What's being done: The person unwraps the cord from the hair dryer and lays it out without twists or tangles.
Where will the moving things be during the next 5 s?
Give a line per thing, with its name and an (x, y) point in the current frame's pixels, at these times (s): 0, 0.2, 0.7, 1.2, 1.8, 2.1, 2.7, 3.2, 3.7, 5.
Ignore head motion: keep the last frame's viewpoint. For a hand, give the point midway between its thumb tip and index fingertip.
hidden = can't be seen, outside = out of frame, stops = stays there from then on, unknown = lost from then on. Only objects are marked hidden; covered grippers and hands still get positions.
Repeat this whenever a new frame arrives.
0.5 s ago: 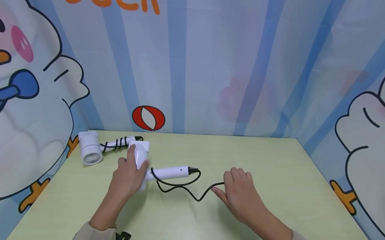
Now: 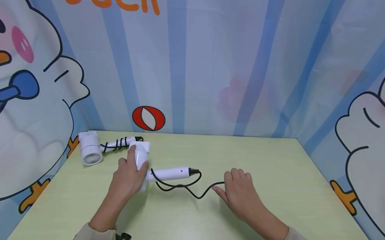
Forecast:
white hair dryer with black cord: (159, 175) (159, 175) (160, 176) (160, 177) (161, 179) (161, 180) (161, 182) (160, 183) (158, 183) (155, 181)
right hand: (219, 182) (219, 181) (220, 177) (223, 171) (225, 168) (225, 164) (227, 156) (228, 154) (233, 165) (236, 177)

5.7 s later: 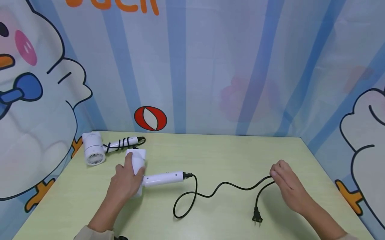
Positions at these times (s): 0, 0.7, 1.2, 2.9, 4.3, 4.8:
white hair dryer with black cord: (155, 179) (153, 178) (151, 178) (172, 183) (197, 168) (202, 161)
left hand: (141, 157) (139, 156) (137, 157) (162, 158) (182, 146) (187, 141)
right hand: (267, 172) (277, 178) (286, 179) unknown

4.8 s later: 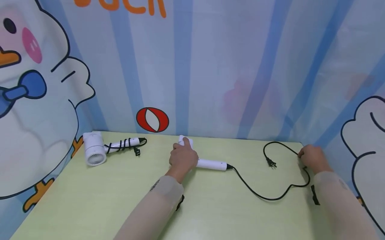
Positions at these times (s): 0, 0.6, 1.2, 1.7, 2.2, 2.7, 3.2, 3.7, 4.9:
white hair dryer with black cord: (111, 147) (111, 147) (111, 147) (111, 147) (111, 147) (111, 147) (111, 147) (111, 146) (112, 155)
left hand: (189, 144) (190, 142) (192, 141) (191, 146) (185, 170) (172, 157) (140, 142) (117, 140) (115, 149)
right hand: (292, 153) (291, 150) (281, 146) (250, 154) (236, 182) (231, 183) (220, 202) (216, 210) (222, 208)

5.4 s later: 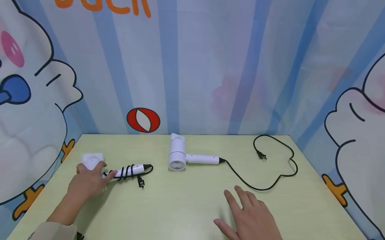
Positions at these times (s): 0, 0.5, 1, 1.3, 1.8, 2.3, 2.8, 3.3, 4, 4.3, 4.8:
white hair dryer with black cord: (114, 174) (134, 189) (171, 202) (180, 204) (180, 204) (181, 205) (180, 205) (180, 205) (175, 205) stops
left hand: (117, 164) (137, 178) (169, 188) (178, 190) (178, 183) (169, 177) (170, 178) (169, 177) (163, 176) stops
right hand: (217, 198) (219, 196) (223, 191) (223, 190) (217, 191) (201, 214) (201, 216) (206, 214) (226, 205) (224, 204) (227, 195)

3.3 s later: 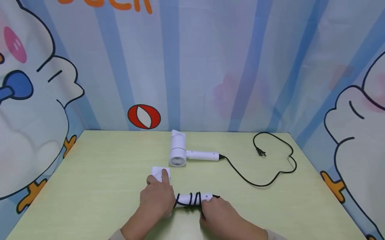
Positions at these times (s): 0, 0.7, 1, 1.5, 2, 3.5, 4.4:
white hair dryer with black cord: (180, 199) (176, 199) (175, 199) (176, 201) (174, 199) (169, 177) (166, 172)
left hand: (169, 173) (164, 172) (164, 172) (165, 173) (164, 172) (157, 152) (154, 148)
right hand: (205, 209) (225, 201) (224, 199) (226, 190) (221, 185) (221, 170) (213, 186)

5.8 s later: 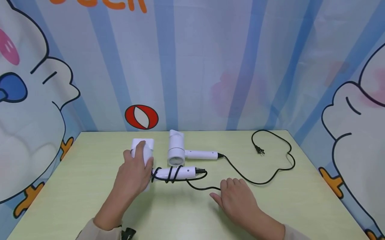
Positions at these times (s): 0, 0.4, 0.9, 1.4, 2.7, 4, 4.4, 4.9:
white hair dryer with black cord: (163, 173) (162, 174) (163, 176) (164, 177) (163, 181) (161, 179) stops
right hand: (218, 189) (223, 180) (225, 175) (227, 171) (232, 155) (225, 169) (223, 176) (223, 183)

